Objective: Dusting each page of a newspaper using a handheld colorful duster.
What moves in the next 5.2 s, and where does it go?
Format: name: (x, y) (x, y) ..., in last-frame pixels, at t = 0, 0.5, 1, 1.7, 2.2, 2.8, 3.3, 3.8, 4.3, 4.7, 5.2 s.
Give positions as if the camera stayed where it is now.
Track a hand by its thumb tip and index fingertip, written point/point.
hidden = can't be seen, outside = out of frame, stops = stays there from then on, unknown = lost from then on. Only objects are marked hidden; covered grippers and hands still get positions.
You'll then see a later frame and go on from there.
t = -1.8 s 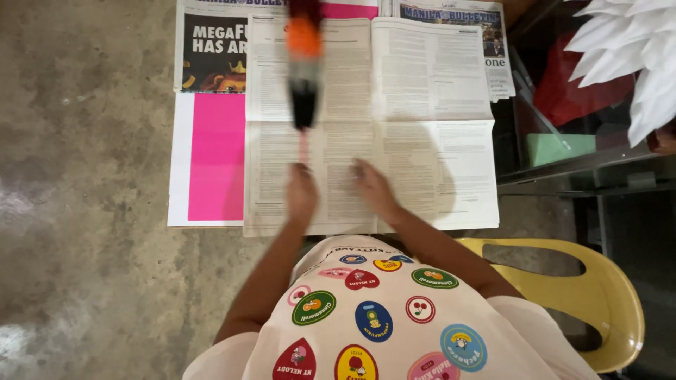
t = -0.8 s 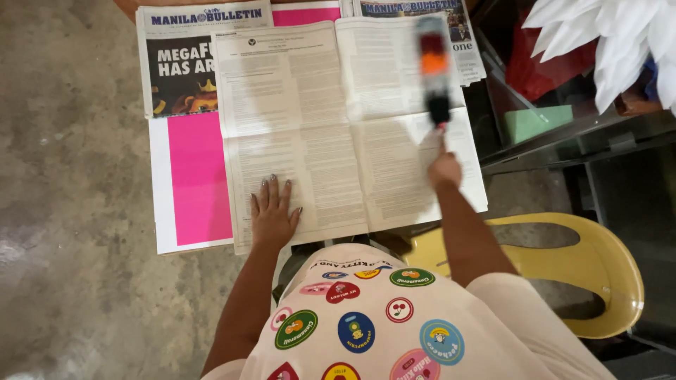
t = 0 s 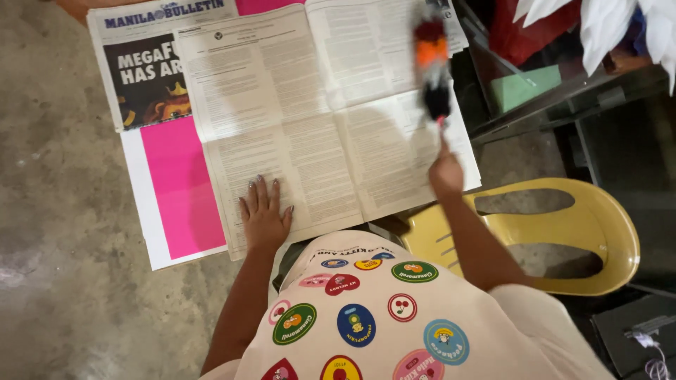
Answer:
multicolored duster with red handle: (434, 78) (460, 153) (446, 161) (286, 106) (143, 150) (151, 158) stops
open broadsheet newspaper: (333, 112) (333, 112) (333, 112) (333, 112) (333, 112) (333, 108) (331, 103) (333, 101) (337, 96) (337, 97) (329, 97)
left hand: (291, 209)/(276, 183) (291, 210)/(276, 184) (290, 210)/(275, 184) (321, 170)/(325, 166) (174, 212)/(170, 213) (301, 208)/(294, 182) (307, 204)/(300, 177) (307, 201)/(299, 175) (306, 144)/(294, 130) (252, 167)/(250, 169) (217, 188)/(212, 190)
right hand: (439, 167)/(441, 138) (462, 235)/(460, 226) (462, 250)/(459, 225) (339, 202)/(334, 173) (458, 162)/(473, 150) (463, 163)/(476, 159) (471, 153)/(482, 153) (475, 144)/(479, 147) (356, 123)/(342, 127) (358, 147)/(353, 132) (342, 171)/(335, 148)

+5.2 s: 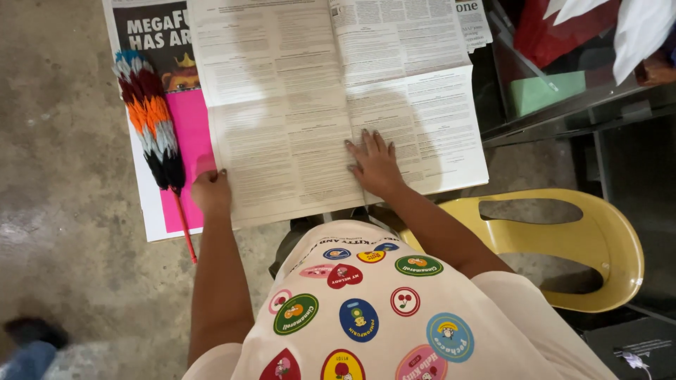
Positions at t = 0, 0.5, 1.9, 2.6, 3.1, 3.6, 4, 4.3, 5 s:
multicolored duster with red handle: (156, 137) (156, 137) (296, 162) (304, 89) (229, 74) (207, 69) (331, 76) (360, 51) (402, 42)
left hand: (223, 173)/(218, 175) (187, 188)/(162, 185) (264, 240)/(263, 230) (272, 164)/(266, 154) (225, 144)/(220, 136) (226, 150)/(216, 141) (316, 174)/(315, 161) (283, 189)/(275, 162) (280, 189)/(271, 162)
right hand: (351, 167)/(345, 143) (355, 165)/(344, 142) (361, 167)/(353, 144) (364, 171)/(355, 148) (369, 175)/(359, 151) (364, 170)/(357, 149) (329, 156)/(324, 153) (375, 134)/(377, 110) (422, 125)/(419, 112)

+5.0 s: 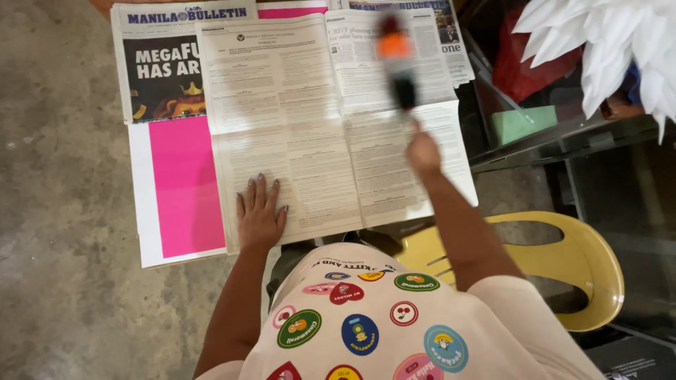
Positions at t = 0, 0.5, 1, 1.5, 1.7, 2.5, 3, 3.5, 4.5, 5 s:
multicolored duster with red handle: (399, 70) (433, 78) (460, 175) (420, 184) (483, 170) (195, 141) (158, 157) stops
left hand: (285, 207)/(276, 181) (286, 207)/(278, 182) (287, 207)/(277, 181) (293, 207)/(285, 181) (294, 209)/(285, 183) (226, 207)/(222, 201) (177, 217)/(162, 219) (273, 214)/(256, 192) (251, 190)/(240, 185) (207, 203)/(197, 203)
right hand: (419, 144)/(415, 132) (441, 148)/(441, 128) (466, 254)/(465, 241) (447, 261)/(441, 245) (479, 244)/(481, 225) (439, 173)/(449, 154) (462, 178)/(476, 173) (474, 177)/(476, 176) (306, 183)/(299, 172) (350, 182)/(342, 161)

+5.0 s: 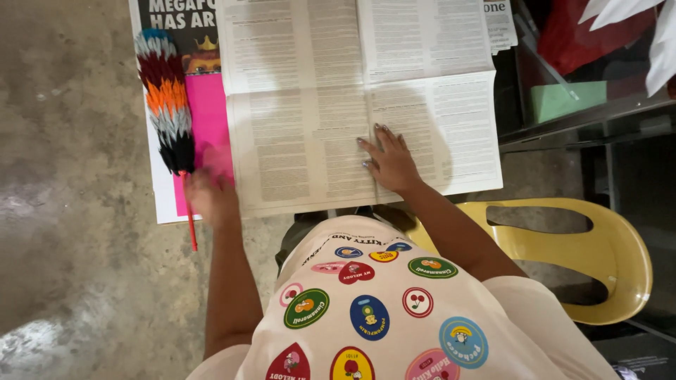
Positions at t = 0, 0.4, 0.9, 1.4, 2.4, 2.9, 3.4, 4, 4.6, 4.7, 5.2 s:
multicolored duster with red handle: (172, 120) (174, 118) (331, 169) (332, 170) (240, 63) (221, 63) (369, 69) (442, 54) (448, 74) (474, 71) (459, 155)
left hand: (219, 174)/(209, 173) (198, 207)/(192, 211) (274, 241)/(274, 239) (276, 248)/(273, 240) (231, 147)/(224, 139) (213, 153)/(207, 145) (333, 182)/(329, 172) (308, 193)/(302, 166) stops
right hand: (366, 164)/(359, 141) (372, 165)/(360, 145) (372, 166)/(371, 146) (372, 167)/(367, 143) (377, 175)/(372, 150) (380, 173)/(374, 148) (344, 159)/(342, 154) (450, 141)/(452, 117) (456, 158)/(457, 131) (469, 154)/(472, 128) (464, 239)/(465, 225)

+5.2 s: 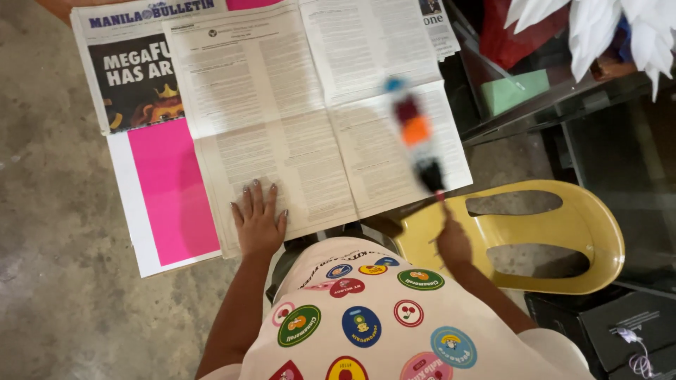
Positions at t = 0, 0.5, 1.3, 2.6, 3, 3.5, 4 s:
multicolored duster with red handle: (421, 152) (403, 173) (262, 118) (157, 161) stops
left hand: (285, 212)/(274, 187) (285, 212)/(273, 187) (288, 181)/(292, 179) (256, 216)/(240, 196) (256, 216)/(239, 196) (267, 207)/(246, 191) (249, 190)/(243, 180)
right hand: (442, 230)/(442, 217) (441, 246)/(435, 219) (325, 203)/(320, 171) (457, 160)/(470, 157) (462, 158)/(463, 153) (405, 138)/(407, 133) (309, 187)/(305, 166)

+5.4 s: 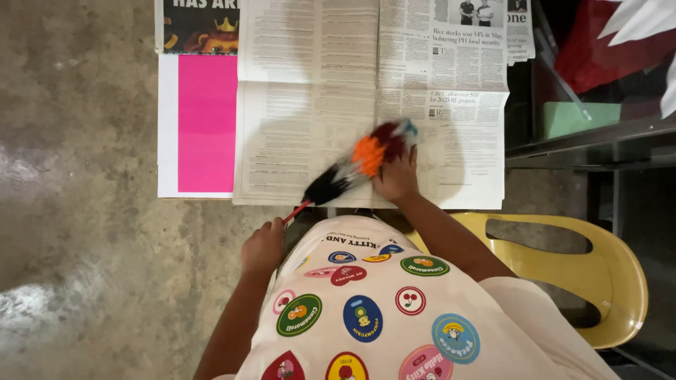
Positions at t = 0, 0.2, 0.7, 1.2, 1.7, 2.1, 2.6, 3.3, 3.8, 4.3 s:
multicolored duster with red handle: (346, 172) (305, 153) (293, 161) (349, 93) (328, 64) (254, 44) (418, 53) (472, 53) (501, 72) (470, 165)
left hand: (280, 230)/(275, 232) (255, 231)/(252, 227) (245, 240)/(243, 238) (279, 154)/(279, 145) (264, 137)/(262, 128) (243, 143)/(235, 134) (315, 176)/(311, 152) (300, 182)/(296, 154) stops
right hand: (370, 170)/(376, 146) (368, 170)/(371, 141) (367, 171)/(370, 143) (369, 175)/(371, 146) (371, 179)/(373, 150) (369, 174)/(372, 147) (393, 146)/(391, 140) (455, 143)/(462, 118) (478, 159)/(488, 131) (466, 251)/(469, 231)

